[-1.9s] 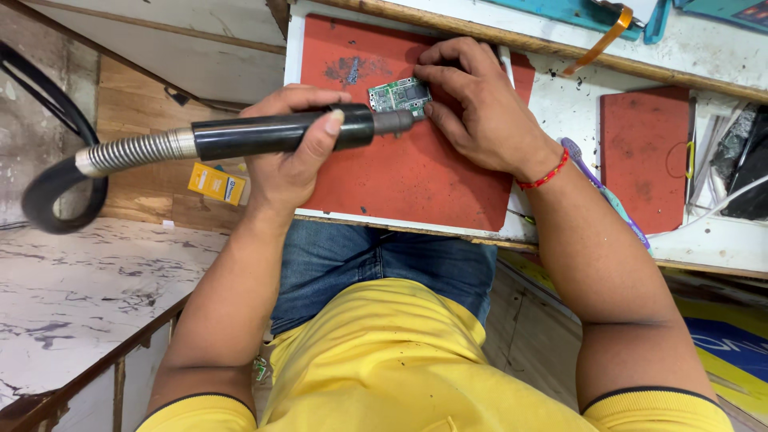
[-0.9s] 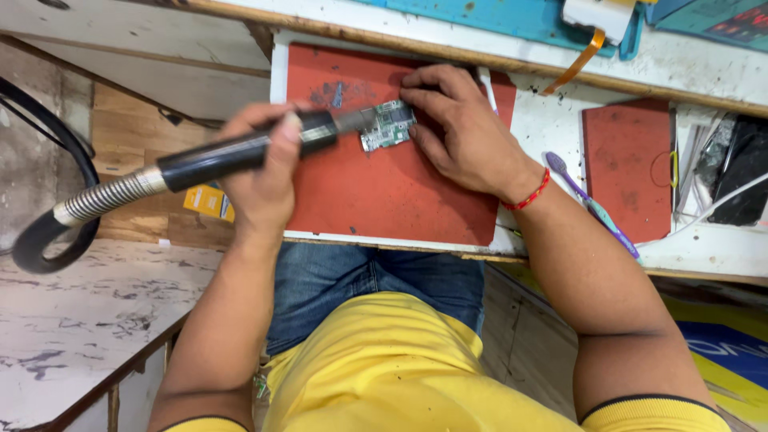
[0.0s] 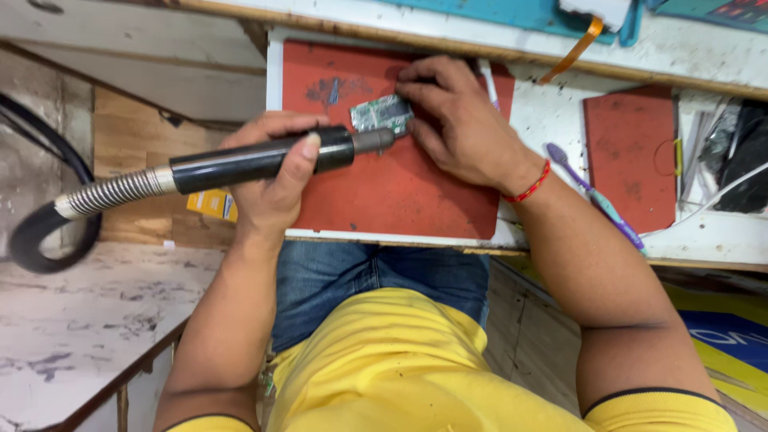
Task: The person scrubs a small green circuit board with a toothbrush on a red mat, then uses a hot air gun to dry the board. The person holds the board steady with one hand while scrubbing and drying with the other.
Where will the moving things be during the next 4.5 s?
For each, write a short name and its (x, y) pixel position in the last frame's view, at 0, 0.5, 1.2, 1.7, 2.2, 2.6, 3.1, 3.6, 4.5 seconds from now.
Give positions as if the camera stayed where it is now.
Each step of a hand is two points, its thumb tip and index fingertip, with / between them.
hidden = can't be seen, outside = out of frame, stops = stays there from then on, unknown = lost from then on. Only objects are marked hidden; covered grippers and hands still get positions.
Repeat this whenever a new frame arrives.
black hot air gun: (250, 162) (238, 159) (245, 160) (243, 160) (240, 152) (244, 149) (249, 157) (244, 165) (241, 149)
left hand: (315, 139)/(315, 123) (299, 130)/(298, 114) (308, 134)/(307, 116) (301, 139)/(301, 118) (298, 133)/(298, 119) (302, 123)/(305, 117) (307, 131)/(306, 120) (306, 142)/(308, 127) (299, 119)/(299, 112)

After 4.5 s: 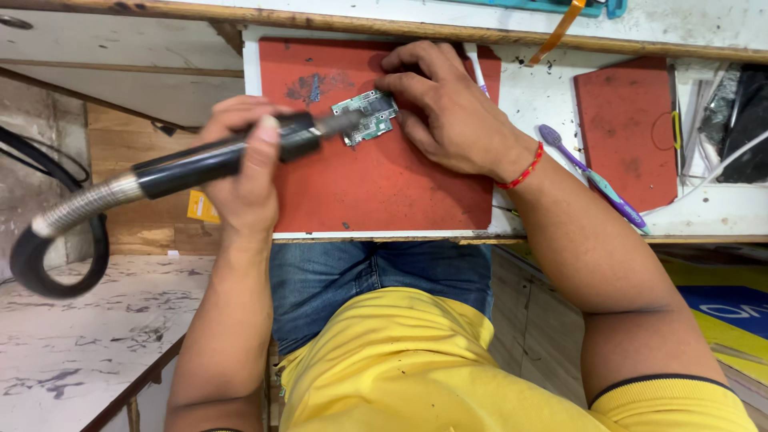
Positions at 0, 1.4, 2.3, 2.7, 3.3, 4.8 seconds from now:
left hand: (270, 124)/(271, 117) (259, 124)/(256, 117) (267, 131)/(268, 124) (246, 122)/(247, 108) (274, 139)/(267, 128) (268, 121)/(265, 112)

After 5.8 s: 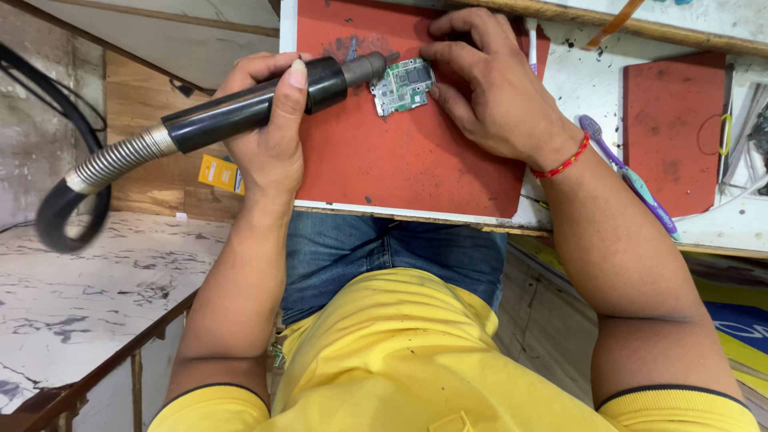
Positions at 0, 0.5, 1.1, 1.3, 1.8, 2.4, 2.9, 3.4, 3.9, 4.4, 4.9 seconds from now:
black hot air gun: (244, 110) (264, 115) (263, 117) (276, 124) (250, 114) (263, 122) (262, 127) (265, 128) (259, 120) (262, 120) (258, 115)
small green circuit board: (402, 86) (403, 88) (405, 83) (406, 82) (408, 84) (419, 78) (414, 83) (420, 82) (411, 82) (409, 86) (405, 85)
left hand: (296, 70)/(292, 63) (326, 87)/(319, 73) (323, 89)/(315, 74) (339, 100)/(331, 86) (306, 79)/(300, 70) (334, 97)/(327, 84) (329, 102)/(322, 87) (326, 98)/(322, 95) (319, 90)/(313, 77) (324, 89)/(314, 69) (315, 81)/(305, 60)

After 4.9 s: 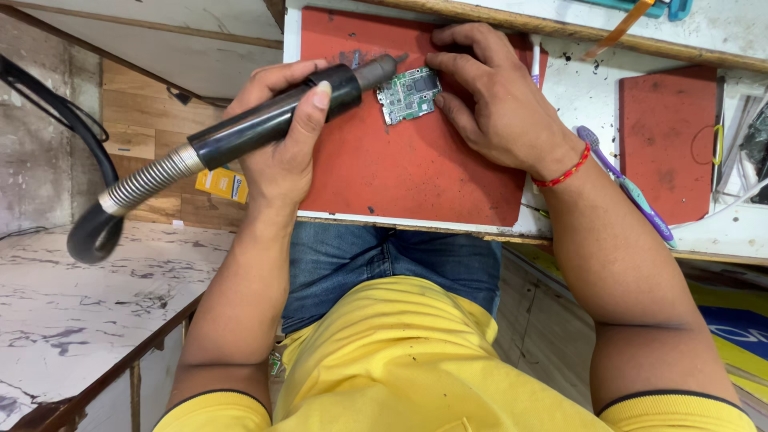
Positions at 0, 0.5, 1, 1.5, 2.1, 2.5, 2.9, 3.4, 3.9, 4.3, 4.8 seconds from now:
black hot air gun: (264, 124) (267, 123) (270, 127) (277, 134) (278, 127) (277, 132) (257, 123) (251, 123) (253, 127) (272, 139) (273, 138)
left hand: (321, 91)/(311, 71) (327, 97)/(319, 76) (334, 102)/(324, 78) (341, 110)/(333, 92) (342, 105)/(333, 83) (344, 113)/(337, 98) (312, 89)/(308, 76) (307, 86)/(300, 75) (303, 89)/(298, 80) (340, 117)/(332, 102) (344, 116)/(332, 97)
right hand: (438, 101)/(428, 60) (438, 103)/(428, 62) (439, 100)/(429, 60) (440, 100)/(430, 60) (439, 106)/(429, 62) (442, 102)/(432, 59) (439, 103)/(428, 61) (438, 101)/(432, 62) (423, 118)/(423, 65) (433, 118)/(423, 66) (440, 116)/(420, 65)

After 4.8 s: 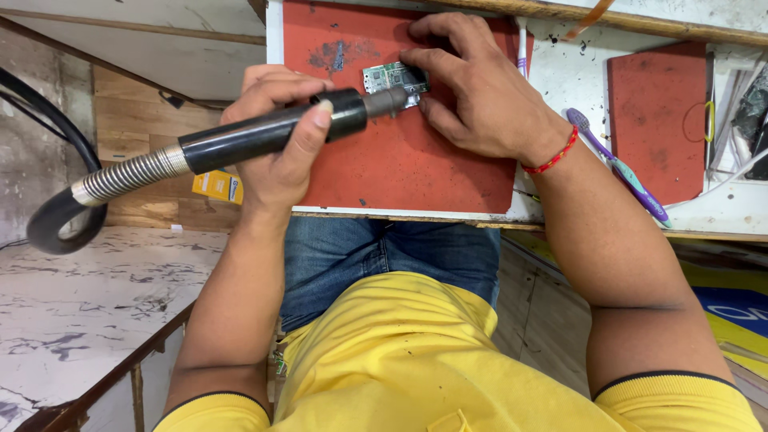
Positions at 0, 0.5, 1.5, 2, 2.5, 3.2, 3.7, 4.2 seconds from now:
black hot air gun: (260, 134) (264, 134) (259, 129) (253, 129) (241, 129) (234, 122) (230, 119) (226, 116)
small green circuit board: (395, 85) (390, 84) (398, 83) (400, 79) (408, 83) (409, 80) (409, 75) (404, 81)
left hand: (331, 109)/(319, 91) (326, 102)/(317, 87) (324, 95)/(315, 84) (320, 100)/(312, 86) (300, 84)/(295, 80) (288, 83)/(285, 73) (286, 85)/(285, 80) (276, 72)/(272, 69)
right hand: (430, 106)/(407, 55) (431, 94)/(412, 54) (433, 89)/(416, 45) (432, 91)/(414, 47) (432, 102)/(420, 54) (428, 101)/(409, 45) (430, 99)/(410, 45) (418, 107)/(405, 46)

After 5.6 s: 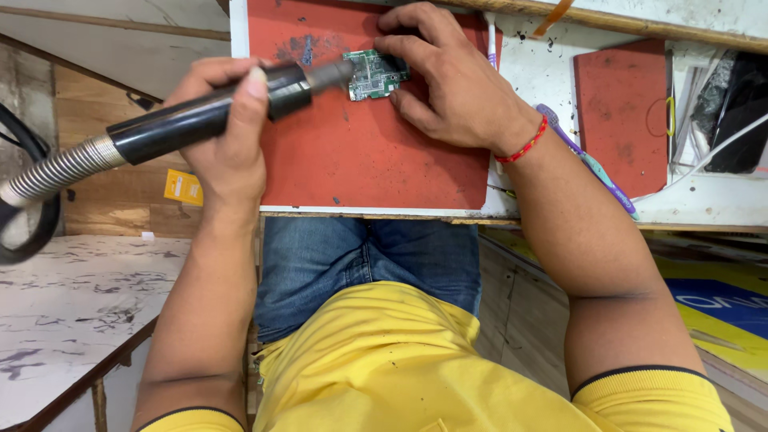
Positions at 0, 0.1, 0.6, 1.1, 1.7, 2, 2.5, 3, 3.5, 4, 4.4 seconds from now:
black hot air gun: (196, 120) (205, 125) (193, 121) (194, 123) (213, 134) (208, 126) (223, 127) (218, 123) (217, 124) (218, 124) (222, 134)
small green circuit board: (374, 74) (374, 80) (365, 71) (362, 79) (359, 82) (362, 79) (365, 84) (372, 66) (376, 71) (369, 69) (361, 92)
left hand: (253, 82)/(250, 72) (269, 86)/(264, 82) (256, 79)/(246, 62) (257, 86)/(249, 74) (273, 92)/(268, 84) (270, 90)/(263, 74) (286, 87)/(275, 67) (290, 87)/(277, 71) (279, 90)/(270, 75) (282, 92)/(272, 72) (283, 94)/(274, 83)
right hand: (403, 95)/(378, 44) (400, 99)/(374, 46) (397, 95)/(374, 43) (401, 85)/(384, 49) (395, 90)/(382, 53) (397, 87)/(386, 48) (401, 90)/(382, 48) (391, 110)/(380, 39) (405, 96)/(377, 39) stops

